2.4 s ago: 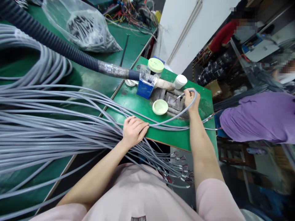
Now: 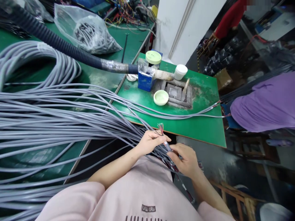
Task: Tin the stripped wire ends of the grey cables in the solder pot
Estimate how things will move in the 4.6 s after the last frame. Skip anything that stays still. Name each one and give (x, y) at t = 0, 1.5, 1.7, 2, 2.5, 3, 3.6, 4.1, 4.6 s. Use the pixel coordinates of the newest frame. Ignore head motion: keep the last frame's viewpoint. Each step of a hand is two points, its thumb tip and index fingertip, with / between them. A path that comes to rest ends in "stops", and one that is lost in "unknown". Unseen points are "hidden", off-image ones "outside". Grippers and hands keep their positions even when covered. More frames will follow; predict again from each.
grey cable with stripped coloured wire ends: (168, 148) (166, 146) (168, 145) (172, 143) stops
left hand: (168, 138)/(168, 144) (168, 134)/(165, 144) (172, 134)/(165, 144) (175, 135)/(169, 143) (171, 130)/(167, 134) (170, 130)/(166, 135) (169, 132)/(165, 139) (165, 129)/(165, 132) (167, 130)/(165, 131)
right hand: (168, 152)/(167, 152) (168, 148)/(165, 152) (168, 147)/(167, 148) (172, 144)/(168, 147) (174, 143)/(169, 146) stops

